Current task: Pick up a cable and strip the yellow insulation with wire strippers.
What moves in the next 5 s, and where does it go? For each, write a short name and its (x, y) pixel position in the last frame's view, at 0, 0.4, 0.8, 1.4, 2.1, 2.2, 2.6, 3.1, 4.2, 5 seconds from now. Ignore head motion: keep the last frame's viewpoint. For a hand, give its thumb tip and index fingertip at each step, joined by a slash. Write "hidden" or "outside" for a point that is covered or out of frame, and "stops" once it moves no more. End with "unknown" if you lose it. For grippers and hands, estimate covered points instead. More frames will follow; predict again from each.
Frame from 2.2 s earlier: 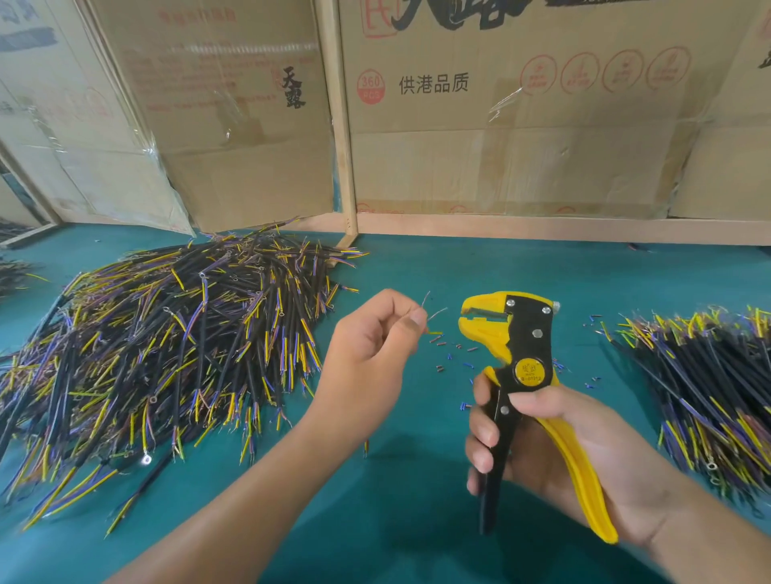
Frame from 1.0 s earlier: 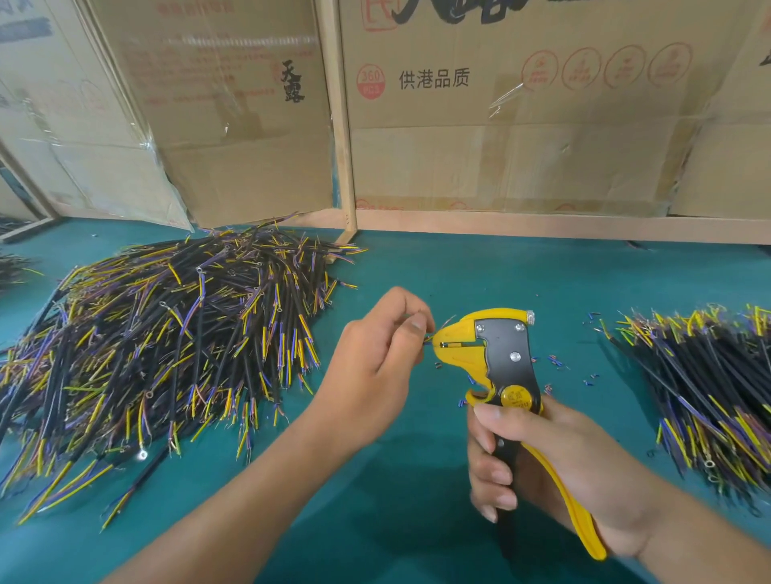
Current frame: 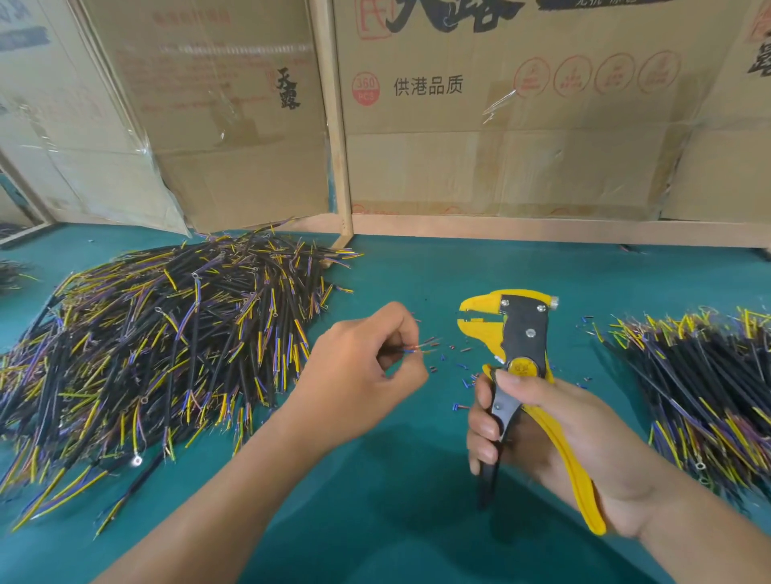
yellow and black wire stripper: (522, 372) (513, 378) (513, 379) (503, 397) (507, 405) (509, 402) (531, 368) (509, 386) (512, 378) (521, 379)
short black cable with yellow and purple wires: (390, 350) (388, 353) (391, 355) (399, 361) (407, 362) (407, 363) (393, 351) (392, 348) (393, 338) (447, 361)
left hand: (415, 354)/(402, 351) (407, 358)/(418, 356) (430, 345)/(401, 373) (421, 368)/(412, 372) (430, 376)/(421, 371) (430, 375)/(422, 373) (423, 364)/(422, 365) (413, 357)/(425, 358) (411, 345)/(414, 344) (492, 332)/(477, 333)
right hand: (488, 388)/(475, 408) (487, 394)/(471, 414) (483, 393)/(469, 414) (477, 420)/(467, 440) (463, 426)/(485, 457) (465, 420)/(491, 456) (497, 373)/(498, 414) (481, 403)/(466, 426) (479, 374)/(460, 406) (492, 359)/(479, 389)

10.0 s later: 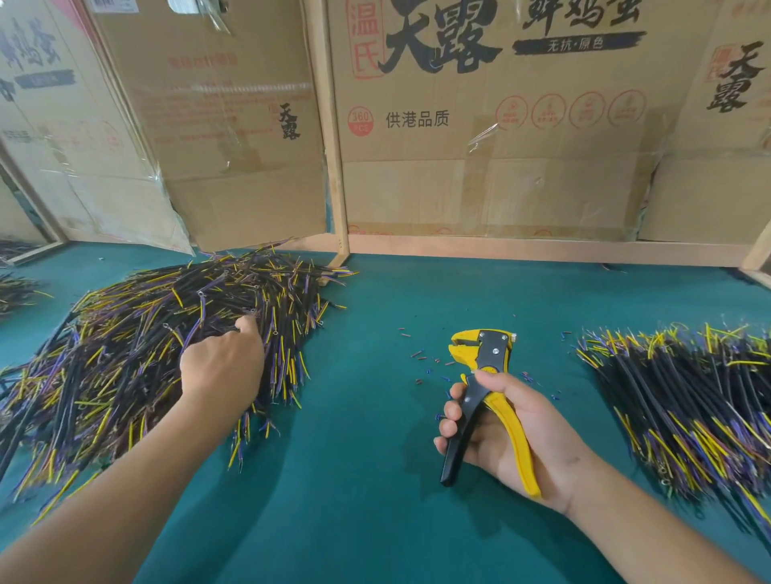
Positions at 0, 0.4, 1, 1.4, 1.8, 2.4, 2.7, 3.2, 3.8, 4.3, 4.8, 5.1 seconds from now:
short black cable with yellow and purple wires: hidden hidden (336, 337) (344, 355) (355, 351) (356, 353) (338, 348) (382, 349) (388, 357) (393, 357) (385, 379) (395, 371)
left hand: (232, 355)/(237, 330) (253, 346)/(250, 327) (329, 278)/(340, 296) (354, 317)/(353, 336) (359, 320)/(345, 345) (338, 310)/(326, 288) (345, 316)/(358, 308) (391, 347)/(402, 332) (399, 347)/(397, 360) (397, 350)/(405, 352) (397, 341)/(397, 373) (412, 372)/(408, 372)

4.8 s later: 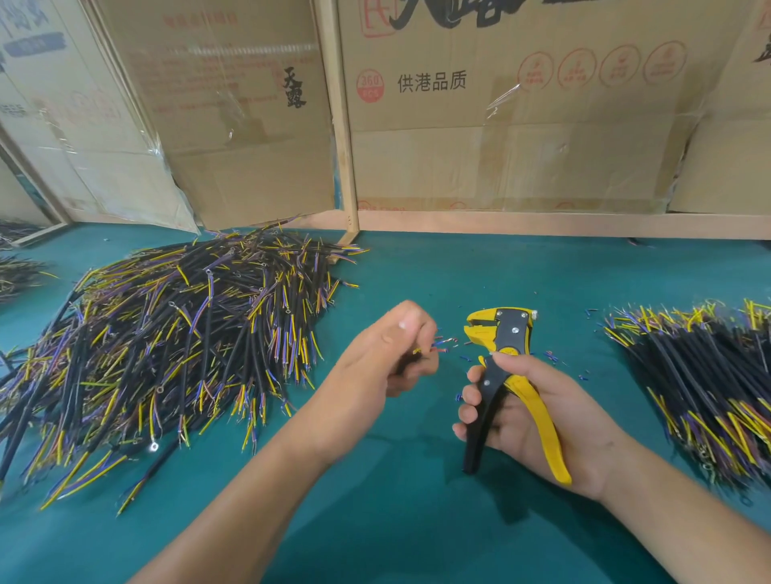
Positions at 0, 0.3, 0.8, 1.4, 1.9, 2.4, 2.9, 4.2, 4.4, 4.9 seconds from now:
yellow and black wire stripper: (507, 362) (507, 363) (505, 362) (505, 384) (502, 393) (505, 391) (505, 391) (525, 363) (502, 380) (490, 400)
short black cable with yellow and purple wires: (407, 358) (417, 349) (394, 343) (391, 340) (398, 344) (406, 346) (406, 346) (357, 339) (366, 344) (388, 360)
left hand: (420, 316)/(420, 351) (435, 351)/(432, 351) (417, 343)/(419, 333) (416, 343)/(418, 331) (426, 349)/(426, 332) (436, 356)/(427, 337) (434, 357)/(424, 338) (385, 333)/(387, 336) (398, 341)/(397, 343) (417, 359)/(411, 357)
right hand: (482, 357)/(466, 383) (483, 358)/(465, 382) (480, 366)/(464, 386) (482, 408)/(459, 417) (477, 416)/(459, 430) (466, 407)/(466, 435) (463, 403)/(477, 440) (496, 362)/(478, 400) (476, 384)/(448, 416) (458, 423)/(435, 432)

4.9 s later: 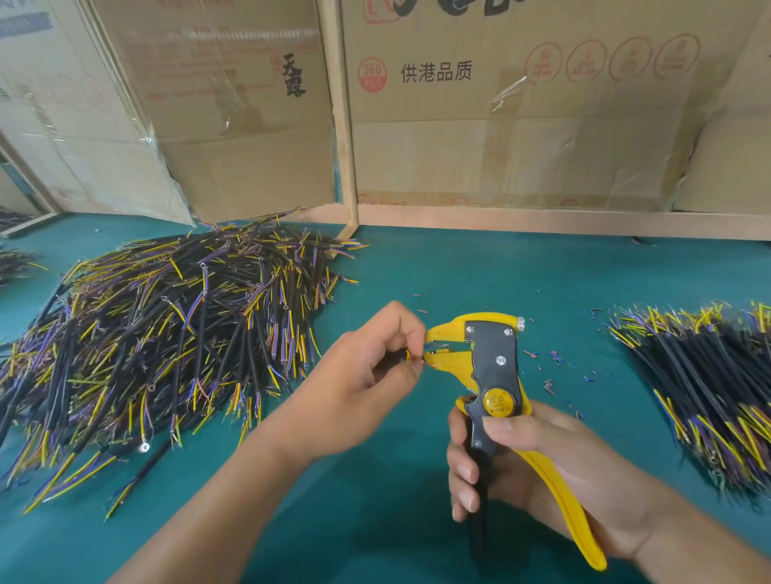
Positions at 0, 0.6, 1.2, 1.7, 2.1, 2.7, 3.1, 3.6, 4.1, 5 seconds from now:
yellow and black wire stripper: (498, 403) (497, 413) (507, 404) (496, 409) (502, 401) (493, 409) (493, 409) (498, 409) (496, 400) (518, 386)
short black cable with yellow and purple wires: (392, 360) (394, 363) (398, 359) (413, 354) (401, 347) (410, 355) (413, 360) (410, 362) (384, 343) (389, 352)
left hand: (421, 359)/(415, 357) (423, 369)/(413, 354) (429, 356)/(425, 349) (444, 336)/(423, 341) (408, 316)/(401, 335) (406, 315)/(407, 345) (410, 319)/(411, 347) (408, 317)/(414, 343) (410, 322)/(409, 342) (425, 345)/(418, 363)
right hand: (465, 428)/(440, 435) (460, 433)/(460, 459) (473, 404)/(472, 454) (450, 422)/(458, 459) (464, 405)/(463, 450) (459, 419)/(455, 455) (461, 419)/(460, 458) (462, 415)/(477, 465) (466, 404)/(485, 460) (491, 388)/(505, 442)

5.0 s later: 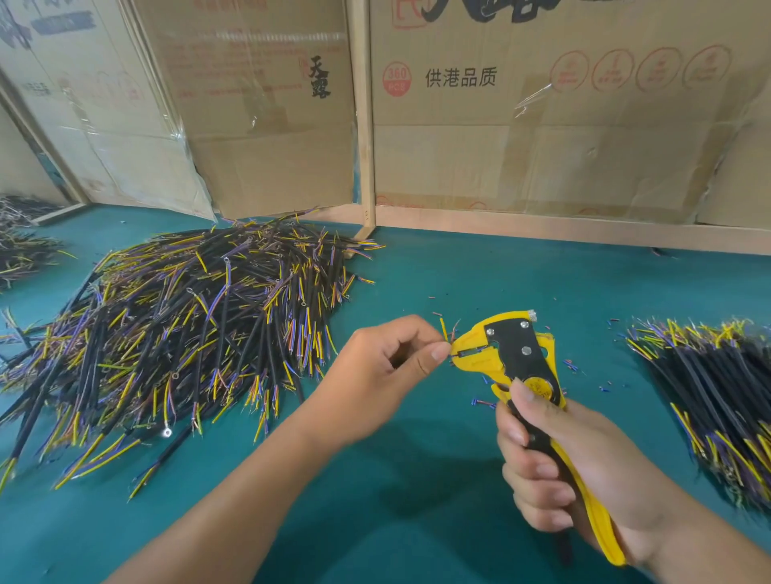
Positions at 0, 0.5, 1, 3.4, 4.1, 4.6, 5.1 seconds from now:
yellow and black wire stripper: (536, 391) (527, 389) hidden (525, 420) hidden hidden hidden
short black cable with yellow and purple wires: (407, 352) (398, 343) hidden (431, 372) hidden hidden hidden

